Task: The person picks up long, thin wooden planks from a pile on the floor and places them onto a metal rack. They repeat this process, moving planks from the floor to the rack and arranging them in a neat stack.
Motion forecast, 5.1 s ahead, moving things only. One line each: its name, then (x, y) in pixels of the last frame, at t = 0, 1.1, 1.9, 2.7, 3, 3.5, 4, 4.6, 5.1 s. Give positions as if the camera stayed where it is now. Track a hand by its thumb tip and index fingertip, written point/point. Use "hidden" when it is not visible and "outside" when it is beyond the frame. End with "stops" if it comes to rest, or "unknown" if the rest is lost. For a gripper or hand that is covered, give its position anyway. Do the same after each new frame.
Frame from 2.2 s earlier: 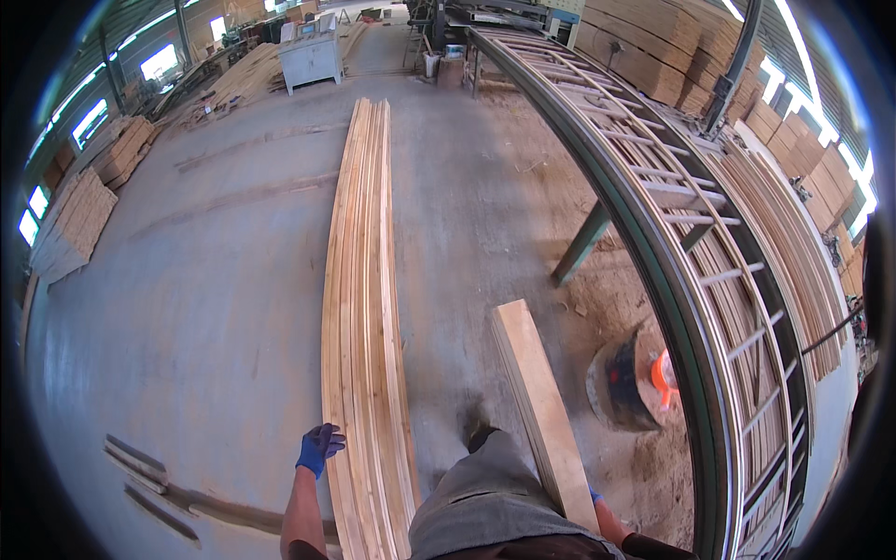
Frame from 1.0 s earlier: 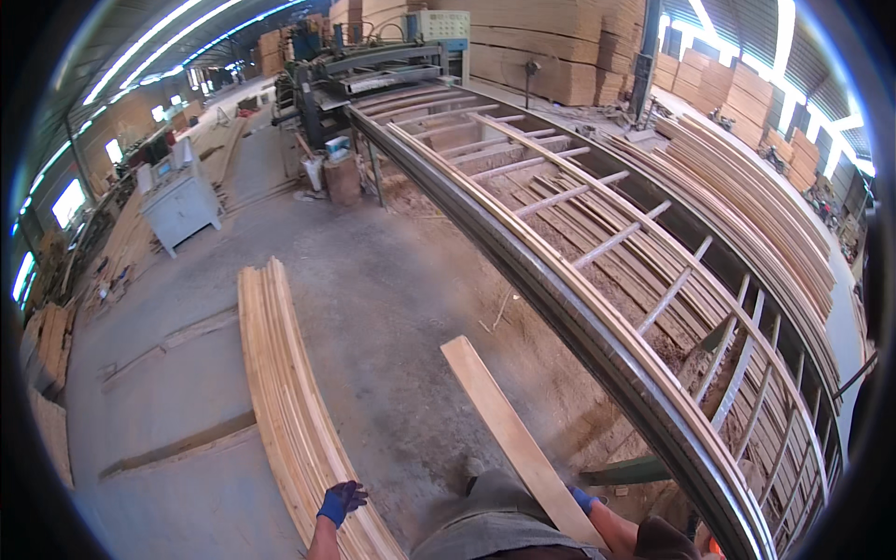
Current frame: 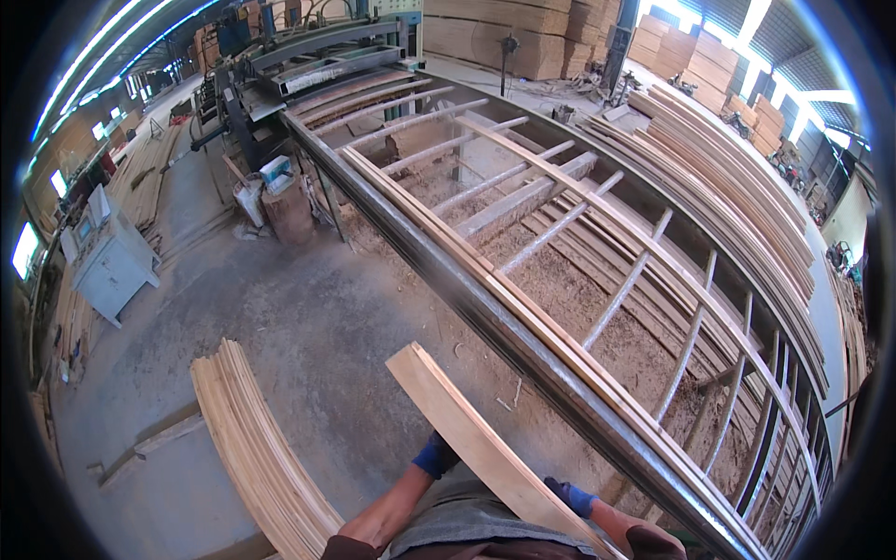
bundle of long thin wooden planks: (483, 448) (400, 179) (403, 170) (444, 156) (445, 154) (454, 175) (501, 210) (463, 180) (432, 189)
small stack of long wooden planks: (539, 322) (539, 322) (539, 322) (539, 322) (539, 322) (409, 270) (401, 234) (393, 219) (396, 198)
left hand: (449, 422)/(464, 418) (372, 168)/(383, 168) (369, 138)/(386, 149) (403, 148)/(403, 156) (399, 150)/(400, 157) (390, 179)/(398, 176) (377, 186)/(388, 180) (360, 177)/(375, 174) (370, 163)/(381, 148)
right hand: (546, 481)/(541, 501) (450, 205)/(455, 234) (450, 203)/(448, 224) (469, 156)/(480, 149) (466, 153)/(481, 149) (471, 154)/(478, 167) (471, 151)/(478, 162) (474, 151)/(482, 168) (445, 162)/(452, 179)

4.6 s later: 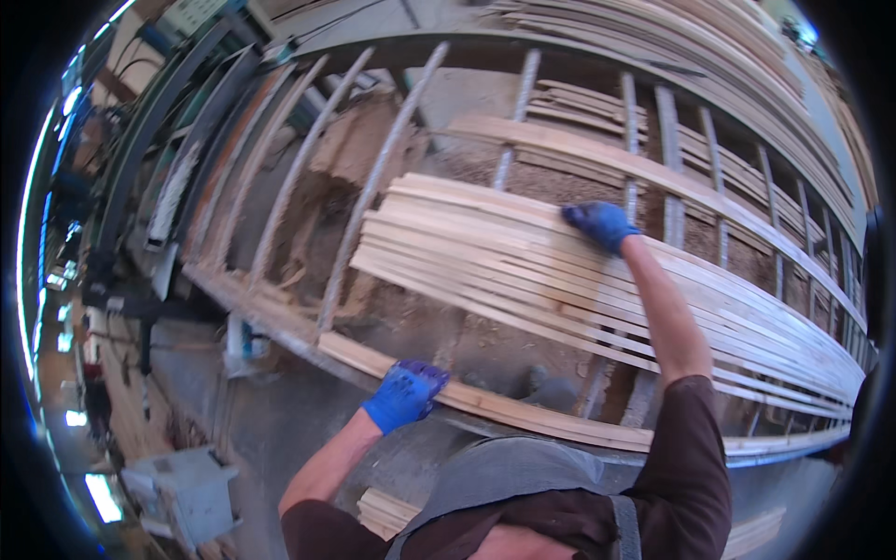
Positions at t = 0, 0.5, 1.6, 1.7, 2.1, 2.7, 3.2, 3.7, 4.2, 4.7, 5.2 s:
bundle of long thin wooden planks: (574, 277) (558, 347) (547, 345) (560, 337) (545, 349) (564, 351) (551, 359) (603, 351) (623, 370) (690, 370) (682, 370)
small stack of long wooden planks: (525, 416) (528, 415) (528, 415) (528, 415) (534, 419) (642, 439) stops
pair of long thin wooden planks: hidden hidden hidden hidden hidden hidden hidden (626, 290) (660, 252) (732, 281) (732, 281)
left hand: (427, 399)/(444, 376) (454, 416)/(444, 375) (374, 294)/(336, 281) (354, 306)/(322, 296) (351, 319)/(336, 321) (530, 300)/(507, 264) (522, 306)/(505, 266) (529, 289)/(518, 244) (519, 294)/(518, 265) (548, 269)/(516, 272) (551, 258)/(526, 254)
right hand: (563, 210)/(577, 222) (545, 281)/(562, 291) (574, 274)/(586, 280) (576, 274)/(586, 279) (574, 273)/(585, 281) (680, 295)/(685, 308) (678, 307)/(682, 320) (672, 308)/(676, 304) (679, 265)/(686, 261) (714, 358)/(720, 352) (683, 459)/(689, 455)

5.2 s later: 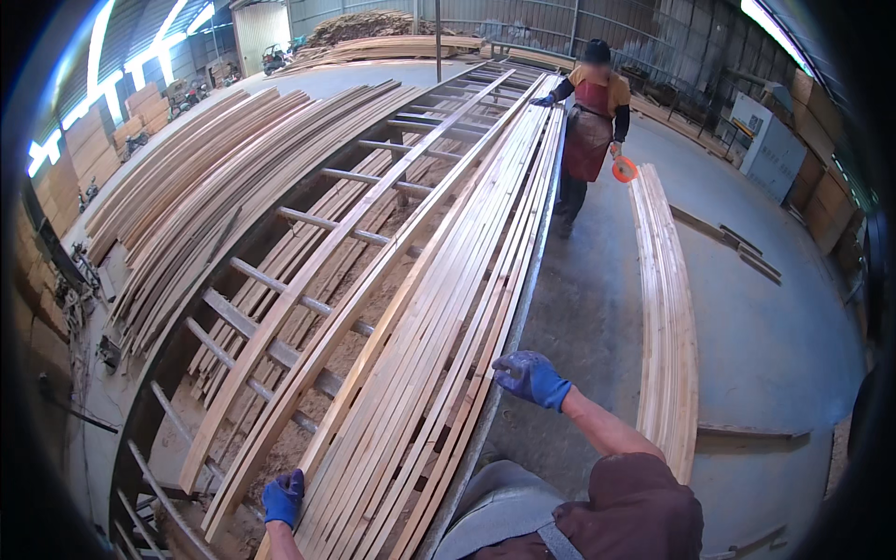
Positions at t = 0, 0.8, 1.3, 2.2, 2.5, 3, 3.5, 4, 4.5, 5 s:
bundle of long thin wooden planks: (427, 364) (393, 453) (373, 500) (414, 388) (426, 377) (409, 403) (407, 411) (378, 458) (380, 482) (361, 524)
left hand: (294, 475)/(292, 490) (307, 458)/(311, 480) (308, 465)/(307, 477) (296, 472)/(299, 491) (299, 474)/(301, 491) (303, 485)/(301, 497) (300, 502)/(290, 502) (314, 508)/(288, 504) outside outside
right hand: (498, 378)/(498, 368) (540, 427)/(541, 426) (528, 440)/(529, 442) (539, 468)/(540, 471) (543, 463)/(545, 466) (552, 460)/(549, 462) (562, 434)/(564, 440) (407, 373)/(399, 372) (354, 409)/(361, 402) (351, 411)/(353, 403)

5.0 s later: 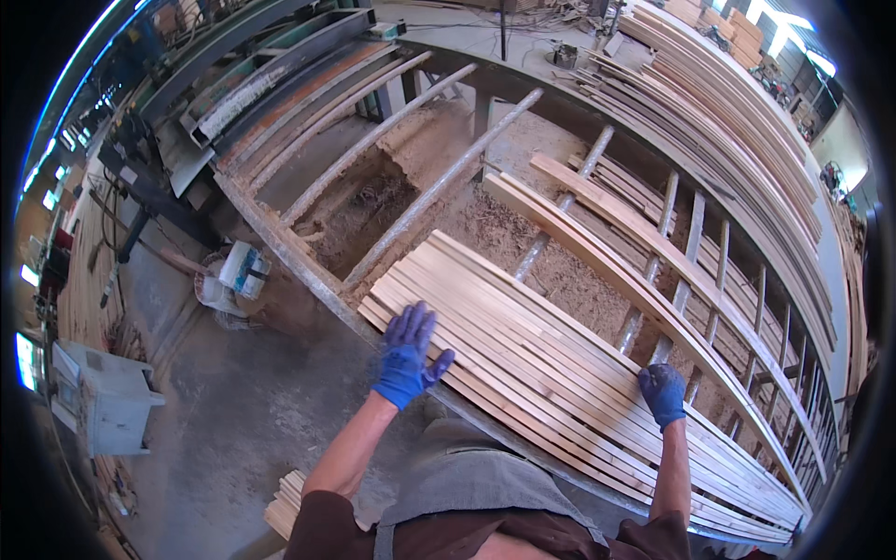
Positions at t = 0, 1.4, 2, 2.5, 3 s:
bundle of long thin wooden planks: (553, 378) (362, 298) stops
left hand: (453, 353)/(435, 314) (245, 322)/(249, 320) (238, 291)/(238, 295) (242, 288)/(241, 288) (232, 292)/(239, 286)
right hand: (643, 375)/(648, 377) (267, 305)/(265, 301) (352, 430)/(356, 436) (274, 472)/(277, 474) (319, 472)/(322, 472)

